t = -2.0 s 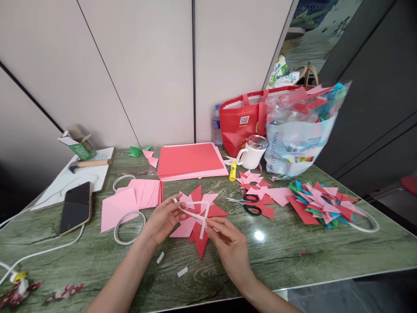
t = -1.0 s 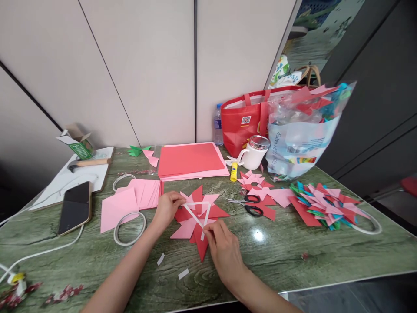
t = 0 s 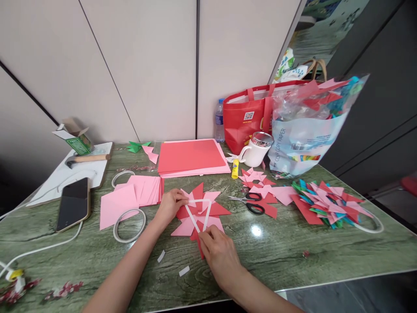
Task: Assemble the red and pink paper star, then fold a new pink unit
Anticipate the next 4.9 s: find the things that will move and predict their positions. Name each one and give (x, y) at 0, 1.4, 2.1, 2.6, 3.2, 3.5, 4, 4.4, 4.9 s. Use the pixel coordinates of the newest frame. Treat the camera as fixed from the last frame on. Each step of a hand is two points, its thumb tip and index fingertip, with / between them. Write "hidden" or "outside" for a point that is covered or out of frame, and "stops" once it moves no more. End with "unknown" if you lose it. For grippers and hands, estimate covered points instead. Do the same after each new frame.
red and pink paper star: (199, 215) (199, 215) (199, 215) (205, 199) (197, 198) (197, 199) (212, 199) (215, 195) (191, 202)
left hand: (187, 201)/(191, 202) (203, 240)/(201, 206) (197, 250)/(215, 243) (196, 213)/(206, 211) (175, 186)/(175, 186) (182, 189)/(182, 186) (185, 187)/(171, 172) (191, 191)/(187, 178) (164, 188)/(191, 186)
right hand: (204, 237)/(201, 245) (193, 261)/(195, 216) (225, 215)/(215, 199) (229, 213)/(215, 192) (236, 182)/(208, 186) (226, 182)/(206, 179) (228, 187)/(201, 193) unknown

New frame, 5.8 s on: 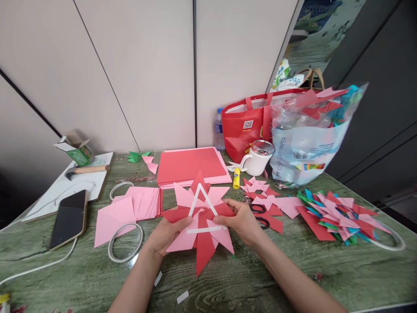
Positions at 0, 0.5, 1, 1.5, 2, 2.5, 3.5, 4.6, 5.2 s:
red and pink paper star: (201, 217) (206, 231) (202, 220) (192, 206) (195, 207) (203, 215) (204, 217) hidden (207, 227)
left hand: (195, 218)/(196, 210) (204, 230)/(206, 220) (194, 222)/(195, 212) (182, 208)/(188, 200) (186, 204)/(194, 199) (198, 214)/(199, 205) (197, 218)/(197, 210) (198, 209)/(182, 193) (187, 209)/(176, 197)
right hand: (213, 220)/(214, 208) (220, 230)/(215, 195) (232, 209)/(232, 187) (226, 219)/(224, 200) (213, 243)/(207, 218) (218, 217)/(208, 210) (223, 209)/(225, 200) unknown

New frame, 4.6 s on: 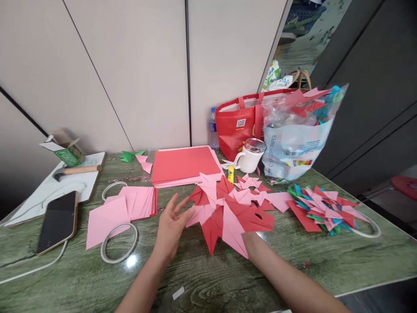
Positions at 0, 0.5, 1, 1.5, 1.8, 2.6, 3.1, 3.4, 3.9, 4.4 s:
left hand: (193, 207)/(177, 191) (181, 207)/(170, 196) (183, 213)/(174, 198) (181, 208)/(175, 198) (183, 205)/(180, 201) (185, 209)/(183, 213) (184, 208)/(184, 207) (186, 210)/(184, 211) (186, 208)/(181, 192) (185, 210)/(189, 199)

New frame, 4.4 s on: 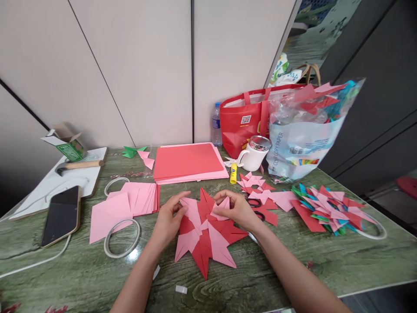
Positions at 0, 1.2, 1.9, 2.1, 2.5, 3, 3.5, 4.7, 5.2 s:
red and pink paper star: (205, 226) (206, 220) (207, 215) (206, 214) (208, 210) (207, 211) (199, 187) (206, 190) (185, 205)
left hand: (188, 207)/(191, 195) (185, 202)/(185, 191) (188, 207)/(185, 199) (187, 207)/(184, 199) (183, 200)/(180, 190) (183, 200)/(180, 189) (171, 193)/(169, 195) (182, 197)/(177, 192) (168, 197)/(179, 195)
right hand: (214, 211)/(214, 201) (216, 206)/(218, 193) (218, 201)/(221, 191) (218, 201)/(222, 191) (221, 198)/(223, 190) (219, 201)/(219, 194) (223, 188)/(214, 200) (221, 197)/(218, 196) (208, 237)/(205, 192)

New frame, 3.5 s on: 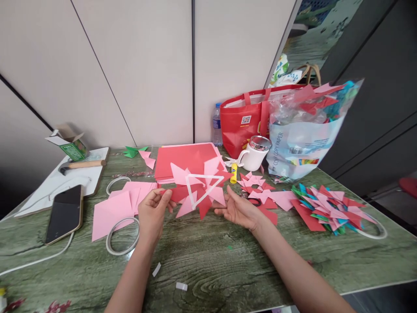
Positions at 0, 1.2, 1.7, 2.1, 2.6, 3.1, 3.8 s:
red and pink paper star: (199, 186) (206, 189) (185, 203) (200, 210) (207, 204) (405, 165) (325, 203)
left hand: (172, 191)/(169, 193) (182, 195)/(178, 190) (169, 195)/(179, 193) (168, 189)/(190, 200) (188, 202)/(190, 201) (194, 205)/(196, 201) (193, 205)/(198, 207)
right hand: (223, 187)/(214, 198) (221, 196)/(218, 194) (207, 234)/(205, 191) (216, 200)/(216, 200) (223, 204)/(219, 194) (383, 185)/(390, 172) (244, 215)/(236, 204)

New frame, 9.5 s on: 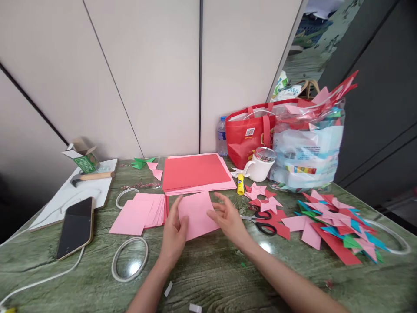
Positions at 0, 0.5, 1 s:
left hand: (188, 214)/(180, 196) (194, 216)/(195, 210) (197, 218)/(199, 211)
right hand: (210, 211)/(215, 194) (212, 220)/(207, 211) (207, 227)/(207, 216)

